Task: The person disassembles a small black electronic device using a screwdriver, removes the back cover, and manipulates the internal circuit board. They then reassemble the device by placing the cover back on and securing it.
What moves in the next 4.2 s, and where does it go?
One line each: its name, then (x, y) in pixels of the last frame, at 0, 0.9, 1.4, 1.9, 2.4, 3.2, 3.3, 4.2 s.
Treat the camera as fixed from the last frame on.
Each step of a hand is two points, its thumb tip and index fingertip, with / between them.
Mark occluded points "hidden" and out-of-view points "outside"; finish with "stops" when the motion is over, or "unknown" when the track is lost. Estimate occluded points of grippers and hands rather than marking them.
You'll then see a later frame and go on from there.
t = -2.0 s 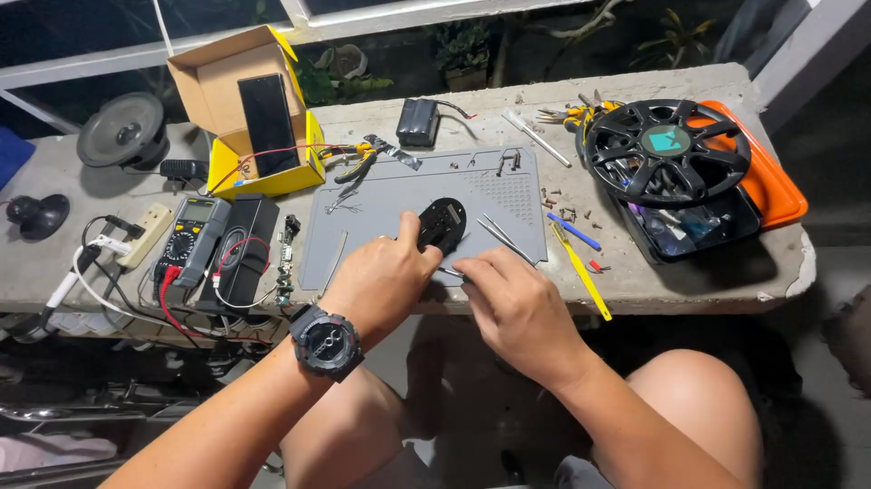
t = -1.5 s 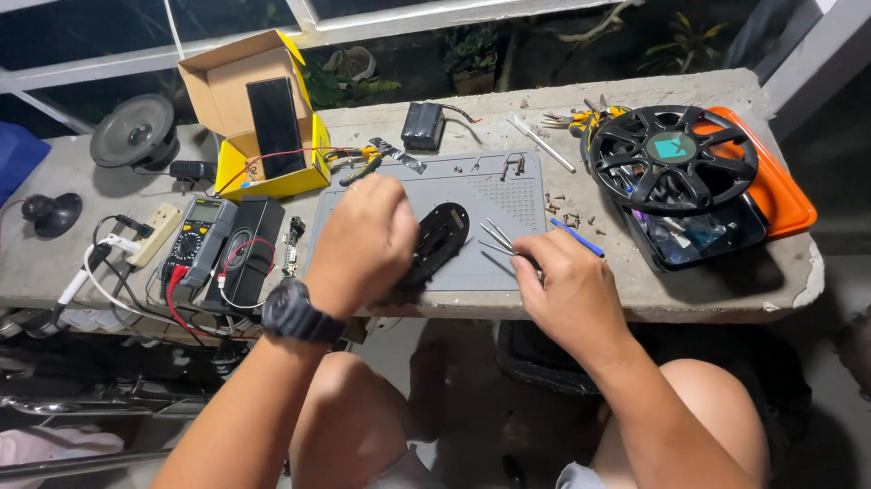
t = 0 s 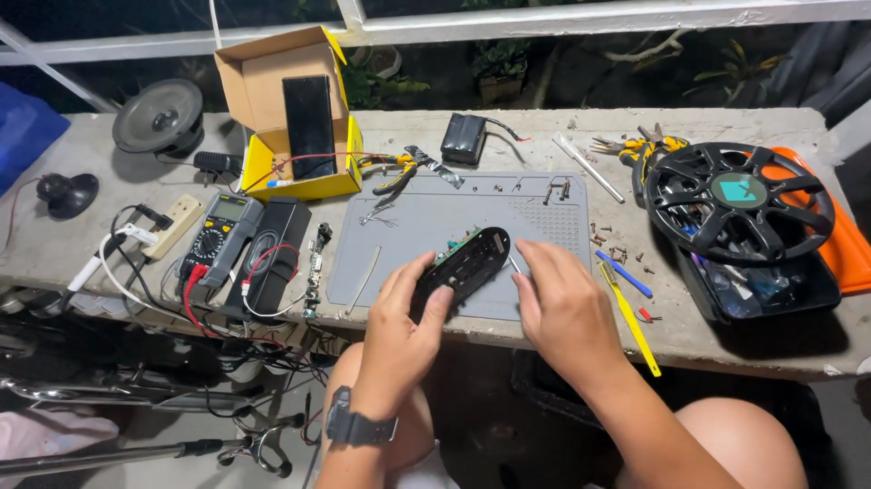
black oval amplifier panel with circuit board: (460, 272) (461, 292) (459, 294) (460, 293) (460, 295) stops
left hand: (443, 288)/(433, 250) (404, 267)/(401, 308) (405, 269)/(400, 311) (377, 272)/(433, 284) (375, 275)/(432, 286) (377, 274)/(434, 285) (377, 275)/(431, 293) (390, 289)/(437, 282)
right hand: (520, 271)/(516, 244) (504, 300)/(506, 259) (522, 303)/(515, 270) (541, 323)/(537, 314) (558, 303)/(546, 292) (496, 323)/(490, 270) (493, 327)/(491, 273) (490, 335)/(502, 279)

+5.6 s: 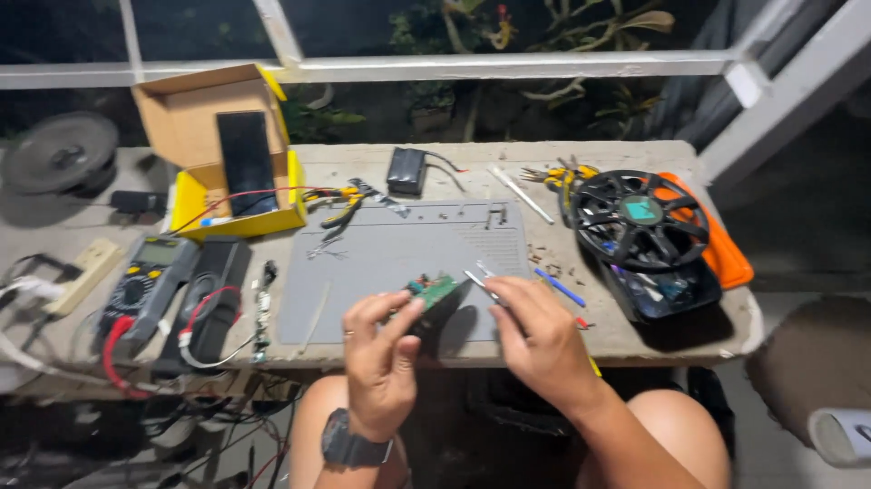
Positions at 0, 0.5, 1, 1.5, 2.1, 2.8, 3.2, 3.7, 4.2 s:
black oval amplifier panel with circuit board: (430, 304) (410, 324) (419, 318) (414, 316) (410, 324) (411, 332) stops
silver metal tweezers: (487, 273) (487, 273) (490, 267) (488, 332) (434, 321) (464, 328) (468, 330) (465, 336) (476, 329)
left hand: (409, 340)/(420, 306) (388, 346)/(392, 326) (389, 326)/(407, 305) (352, 309)/(382, 287) (354, 321)/(389, 299) (353, 348)/(391, 305) (359, 351)/(394, 307) stops
right hand: (497, 307)/(486, 286) (498, 305)/(483, 289) (496, 283)/(492, 260) (486, 340)/(478, 295) (442, 326)/(435, 321) (441, 340)/(443, 326) (445, 341)/(450, 322) (445, 343)/(448, 326) (454, 337)/(455, 321)

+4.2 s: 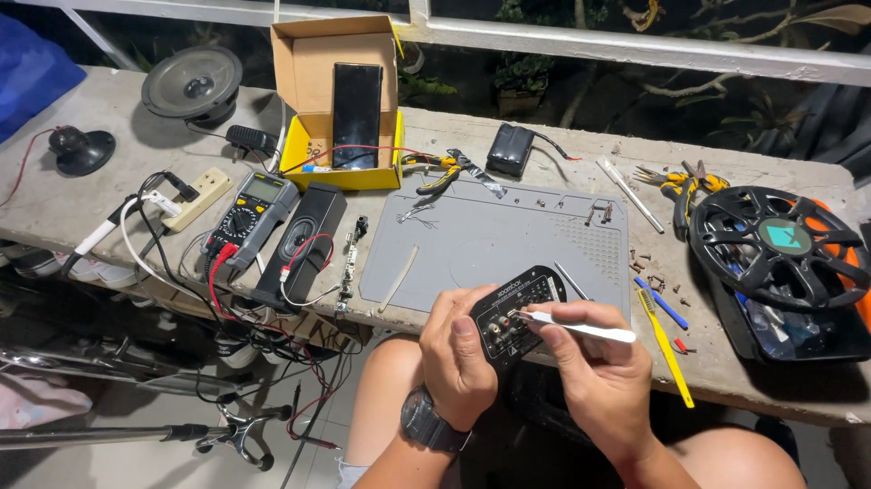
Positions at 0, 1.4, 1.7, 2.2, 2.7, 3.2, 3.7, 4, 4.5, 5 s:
silver metal tweezers: (577, 327) (570, 327) (571, 332) (570, 334) (579, 322) (572, 326) (555, 344) (585, 344) (552, 348) (549, 355)
left hand: (460, 323)/(494, 287) (472, 328)/(502, 292) (470, 326)/(502, 292) (464, 323)/(498, 289) (460, 325)/(498, 290) (466, 327)/(501, 292) (465, 326)/(501, 294) (467, 324)/(502, 294) (470, 326)/(505, 301) (467, 325)/(505, 301)
right hand: (547, 331)/(552, 314) (540, 333)/(540, 326) (545, 332)/(538, 329) (542, 336)/(542, 318) (554, 329)/(552, 315) (539, 329)/(545, 325) (519, 339)/(524, 330) (548, 338)/(558, 335) (518, 338)/(520, 333) (515, 345)/(519, 336)

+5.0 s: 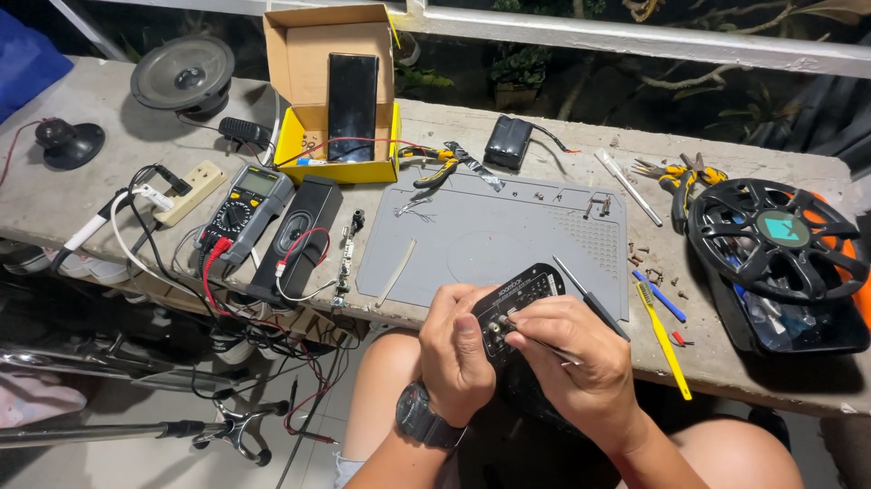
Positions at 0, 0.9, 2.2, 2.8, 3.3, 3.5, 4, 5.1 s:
silver metal tweezers: (547, 348) (546, 347) (537, 364) (544, 346) (540, 349) (544, 350) (549, 334) (558, 322)
left hand: (465, 318)/(502, 294) (463, 316)/(500, 294) (465, 309)/(496, 288) (437, 292)/(482, 286) (452, 311)/(487, 288) (453, 317)/(487, 289) (443, 316)/(481, 290) (441, 314)/(481, 290)
right hand: (512, 338)/(516, 330) (515, 338)/(515, 328) (504, 345)/(507, 342) (508, 339)/(514, 321) (509, 343)/(516, 327) (513, 343)/(520, 328) (515, 339)/(518, 324) (538, 331)/(542, 315)

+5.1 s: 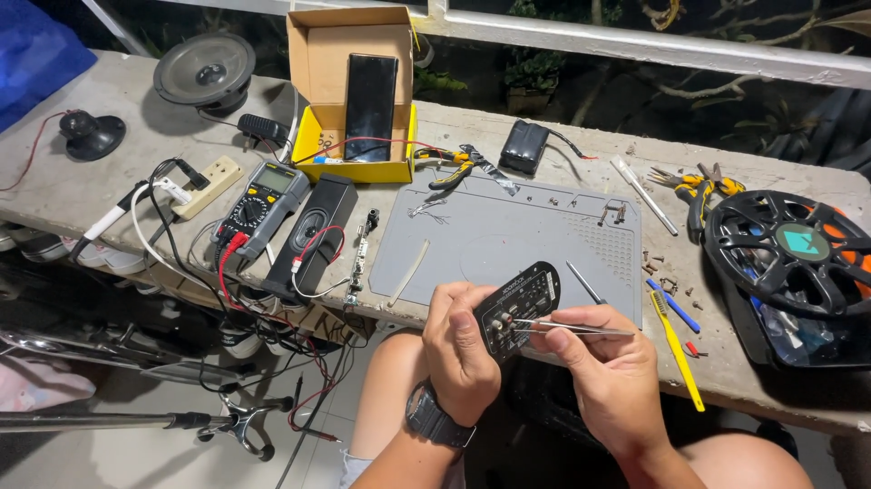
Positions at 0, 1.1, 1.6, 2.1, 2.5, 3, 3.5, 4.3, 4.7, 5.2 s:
silver metal tweezers: (572, 327) hidden (577, 353) (563, 351) (570, 350) (562, 354) (557, 372) (556, 358) (606, 382) (559, 367)
left hand: (457, 315)/(496, 293) (468, 319)/(503, 299) (466, 315)/(501, 305) (476, 320)/(505, 301) (478, 319)/(507, 298) (478, 322)/(506, 303) (472, 318)/(504, 306) (483, 324)/(510, 301) (473, 312)/(504, 302) (482, 318)/(510, 300)
right hand: (551, 335)/(555, 320) (515, 356)/(520, 348) (546, 348)/(550, 344) (525, 345)/(531, 340) (538, 345)/(538, 340) (524, 346)/(529, 339) (515, 354)/(520, 347) (522, 351)/(528, 346) (568, 364)/(580, 364) (525, 353)/(528, 345)

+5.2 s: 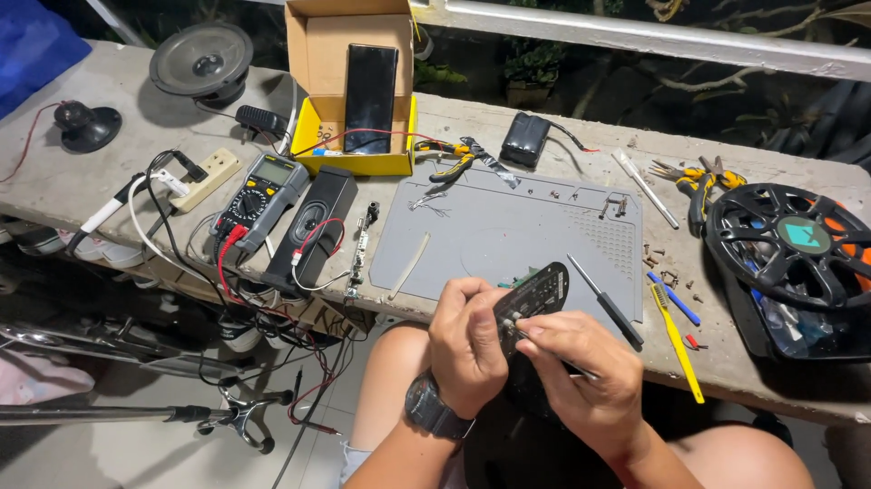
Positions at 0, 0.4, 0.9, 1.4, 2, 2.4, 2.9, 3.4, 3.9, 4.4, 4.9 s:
black oval amplifier panel with circuit board: (525, 308) (520, 305) (523, 308) (511, 298) (495, 236) (498, 263) (484, 254) (440, 228) (474, 238) (517, 236) (519, 235)
silver metal tweezers: (559, 359) (585, 341) (560, 369) (628, 313) (593, 296) (575, 286) (553, 287) (549, 286) (569, 276) (585, 280) (561, 281)
left hand: (482, 310)/(510, 292) (468, 304)/(502, 292) (480, 311)/(508, 295) (459, 298)/(494, 300) (528, 286)/(531, 258) (506, 317)/(509, 284) (484, 271)/(455, 225) (446, 235)/(402, 195) (477, 250)/(437, 200) (515, 256)/(507, 202) (514, 254)/(507, 199)
right hand: (525, 345)/(528, 337) (558, 338)/(566, 336) (518, 351)/(520, 343) (614, 306)/(605, 302) (574, 305)/(600, 325) (572, 298)/(561, 282) (550, 297)/(550, 275) (553, 296)/(550, 280) (562, 278)/(560, 261) (580, 285)/(577, 269) (557, 288)/(555, 274)

